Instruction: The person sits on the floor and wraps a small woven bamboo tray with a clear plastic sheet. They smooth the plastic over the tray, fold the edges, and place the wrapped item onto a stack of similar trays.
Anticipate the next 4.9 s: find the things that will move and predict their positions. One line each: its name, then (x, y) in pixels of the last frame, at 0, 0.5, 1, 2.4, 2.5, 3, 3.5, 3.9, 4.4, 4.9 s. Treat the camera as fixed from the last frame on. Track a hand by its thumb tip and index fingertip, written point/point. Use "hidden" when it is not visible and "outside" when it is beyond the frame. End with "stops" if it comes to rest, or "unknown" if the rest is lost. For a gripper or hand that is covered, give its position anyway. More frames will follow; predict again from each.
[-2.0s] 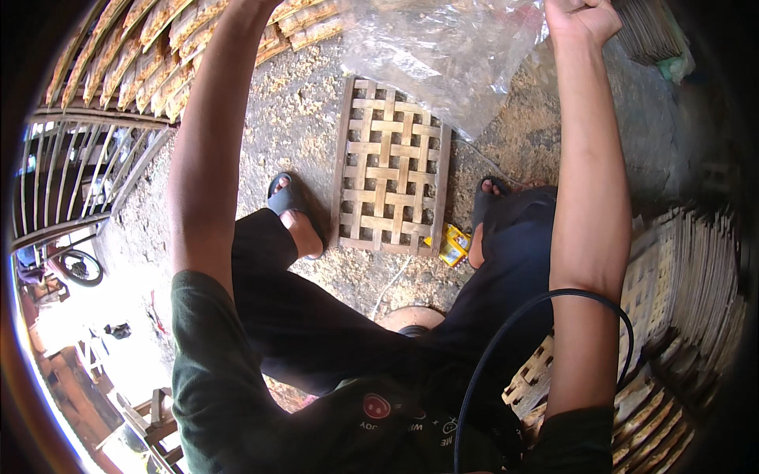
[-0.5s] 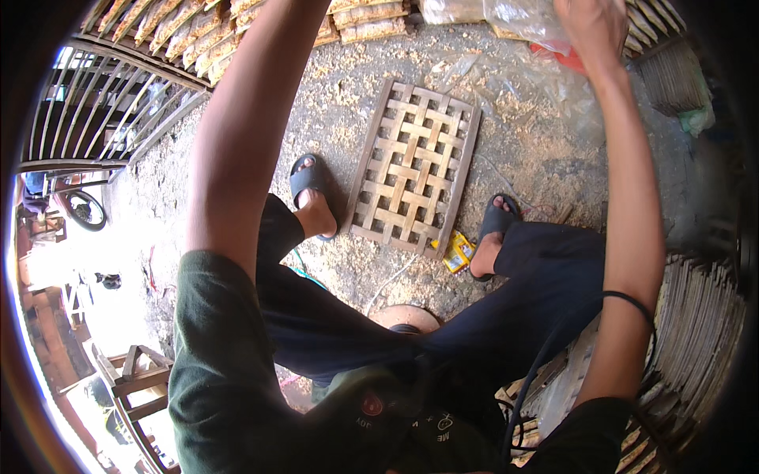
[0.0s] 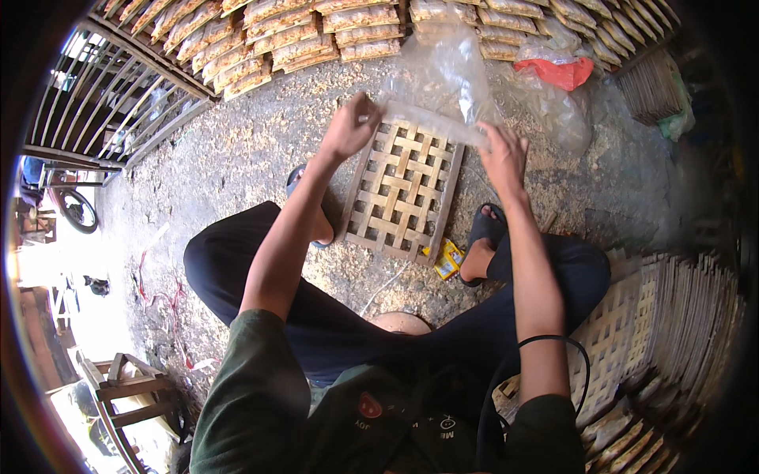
clear plastic sheet: (436, 89) (410, 140) (403, 169) (402, 173) (401, 171) (400, 177) (395, 183) (397, 182) (408, 167) (408, 180)
left hand: (385, 107)/(375, 110) (352, 177)/(344, 175) (346, 223)/(340, 219) (342, 233)/(340, 234) (344, 232)/(341, 231) (342, 223)/(340, 221) (338, 219)/(334, 220) (336, 229)/(335, 229) (328, 222)/(327, 217) (327, 250)/(331, 239)
right hand: (484, 145)/(479, 126) (452, 198)/(445, 195) (432, 247)/(429, 236) (419, 226)/(429, 229) (423, 223)/(430, 228) (437, 229)/(439, 231) (423, 243)/(425, 250) (434, 211)/(435, 218) (449, 165)/(453, 164) (442, 206)/(460, 203)

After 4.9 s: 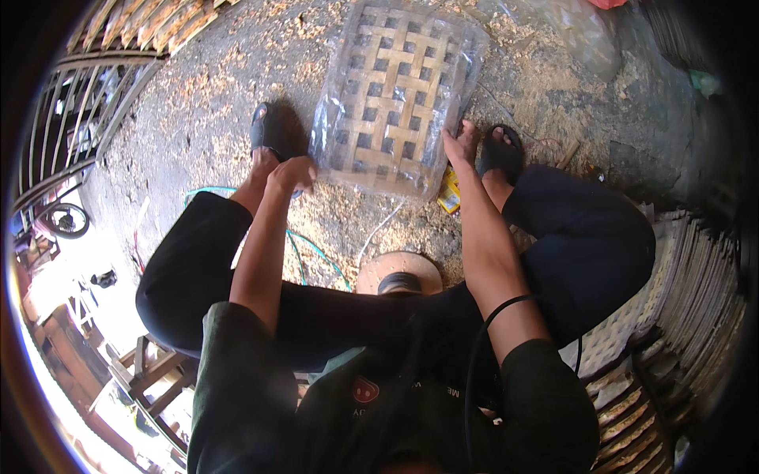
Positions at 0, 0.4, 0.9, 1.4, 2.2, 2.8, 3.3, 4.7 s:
woven bamboo tray: (395, 97) (395, 97) (395, 97) (395, 97) (399, 99) (378, 96) (431, 58) (438, 58)
clear plastic sheet: (395, 100) (392, 103) (392, 104) (394, 103) (400, 102) (378, 99) (432, 63) (442, 75)
left hand: (309, 194)/(313, 180) (345, 192)/(347, 183) (339, 188)/(339, 182) (339, 191)/(337, 174) (340, 170)/(319, 144) (321, 136)/(318, 145) (327, 71)/(332, 95) (278, 28)/(287, 59)
right hand: (441, 126)/(461, 121) (435, 151)/(451, 149) (436, 152)/(445, 154) (443, 152)/(446, 156) (443, 144)/(452, 146) (441, 122)/(441, 140) (503, 84)/(506, 100) (540, 121)/(517, 102)

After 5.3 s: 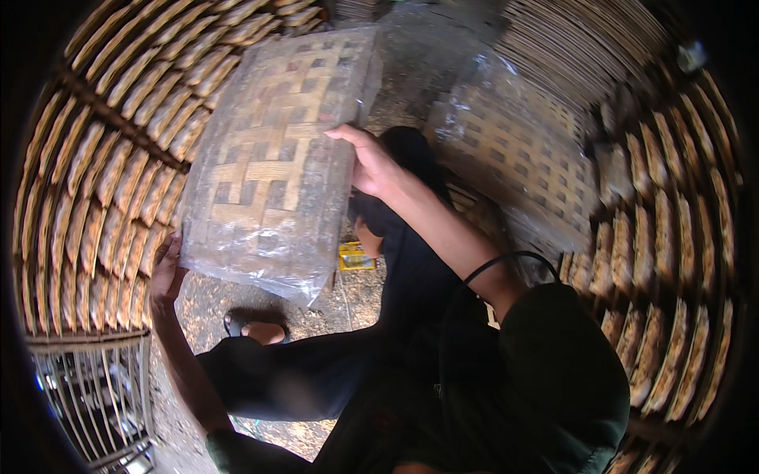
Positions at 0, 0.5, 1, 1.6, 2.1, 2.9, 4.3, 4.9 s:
woven bamboo tray: (279, 154) (308, 160) (290, 133) (461, 136) (507, 161) (518, 165) (510, 162) (511, 164)
clear plastic sheet: (279, 160) (310, 163) (296, 138) (467, 136) (510, 160) (518, 165) (510, 162) (509, 167)
left hand: (175, 234)/(187, 227) (183, 204)/(198, 193) (156, 209)/(177, 197) (342, 87)/(352, 90) (410, 75)/(410, 80) (464, 115)/(439, 90) (442, 112)/(427, 98) (454, 134)/(453, 122)
right hand: (332, 131)/(319, 127) (491, 139)/(518, 121) (468, 123)/(490, 115) (544, 118)/(529, 120) (607, 191)/(592, 184) (590, 206)/(576, 199) (581, 237)/(599, 232) (544, 193)/(563, 183)

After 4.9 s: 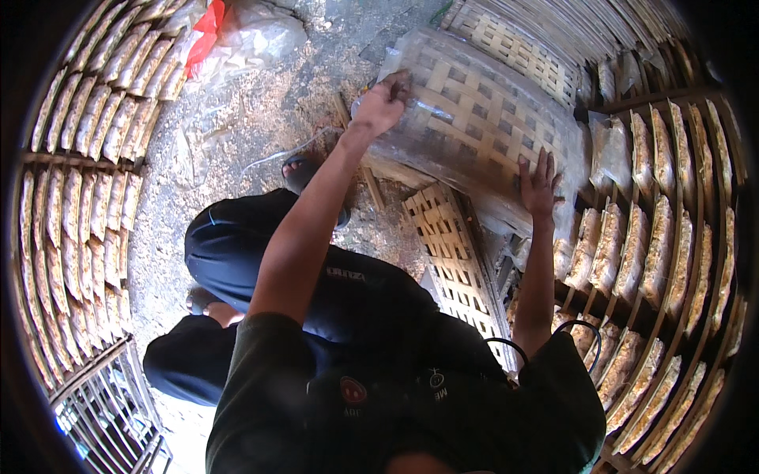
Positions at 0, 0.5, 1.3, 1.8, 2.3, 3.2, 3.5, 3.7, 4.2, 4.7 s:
left hand: (409, 92)/(408, 76) (296, 27)/(286, 45) (84, 280)/(101, 258) (78, 291)/(94, 269) (79, 262)/(99, 238) (153, 218)/(151, 202) (130, 193)/(134, 172) (143, 232)/(147, 218) (138, 248)/(140, 231) (142, 252)/(143, 237)
right hand: (521, 163)/(545, 151) (539, 150)/(555, 139) (112, 287)/(114, 248) (108, 251)/(118, 248) (71, 233)/(85, 231) (482, 277)/(504, 256) (477, 280)/(501, 252) (481, 271)/(498, 248) (493, 261)/(516, 238) (448, 282)/(455, 248)

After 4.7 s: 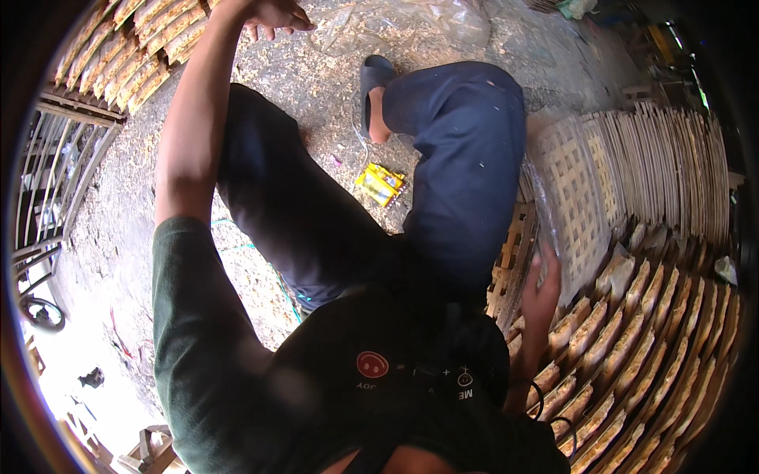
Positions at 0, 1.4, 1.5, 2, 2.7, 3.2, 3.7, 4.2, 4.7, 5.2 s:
woven bamboo tray: (512, 267) (512, 267) (512, 267) (512, 267) (483, 258) (484, 246) (507, 158) (424, 7) (311, 30) (351, 103)
left hand: (312, 30)/(304, 27) (248, 85)/(251, 61) (277, 98)/(275, 80) (331, 110)/(333, 91) (339, 133)/(334, 118) (332, 120)/(332, 107) (335, 124)/(337, 110) (277, 16)/(272, 7) (142, 78)/(206, 68) (252, 125)/(247, 138)
right hand: (536, 259)/(546, 242) (577, 176)/(580, 166) (552, 236)/(556, 231) (505, 289)/(523, 278) (492, 288)/(510, 275) (499, 285)/(504, 281) (548, 182)/(551, 172) outside outside (384, 91)/(361, 90)

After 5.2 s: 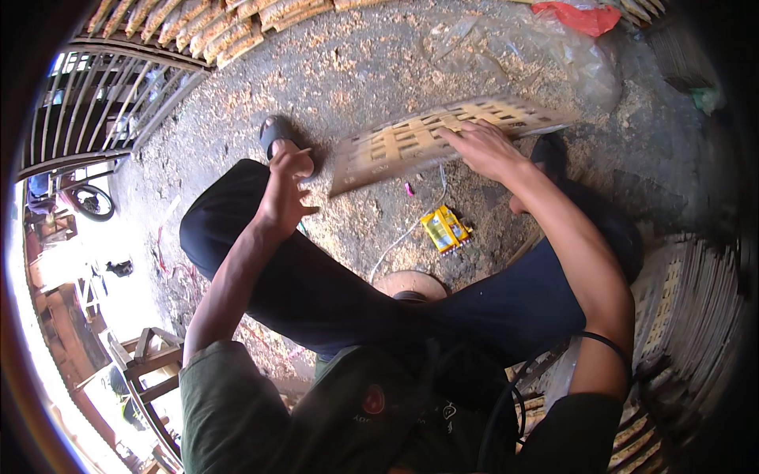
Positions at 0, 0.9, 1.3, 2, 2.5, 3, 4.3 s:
woven bamboo tray: (433, 140) (402, 137) (401, 141) (415, 132) (424, 128) stops
crumpled clear plastic sheet: (587, 69) (587, 69) (587, 69) (587, 69) (587, 69) (587, 69) (538, 21)
left hand: (306, 155)/(306, 156) (346, 242)/(344, 215) (339, 238)/(338, 211) (347, 226)/(345, 196) (343, 115)/(398, 117) (335, 133)/(360, 121) (350, 94)/(356, 91)
right hand: (467, 145)/(443, 134) (423, 189)/(422, 165) (399, 193)/(403, 181) (413, 163)/(410, 159) (343, 208)/(334, 151) (548, 89)/(554, 85) (467, 2)/outside

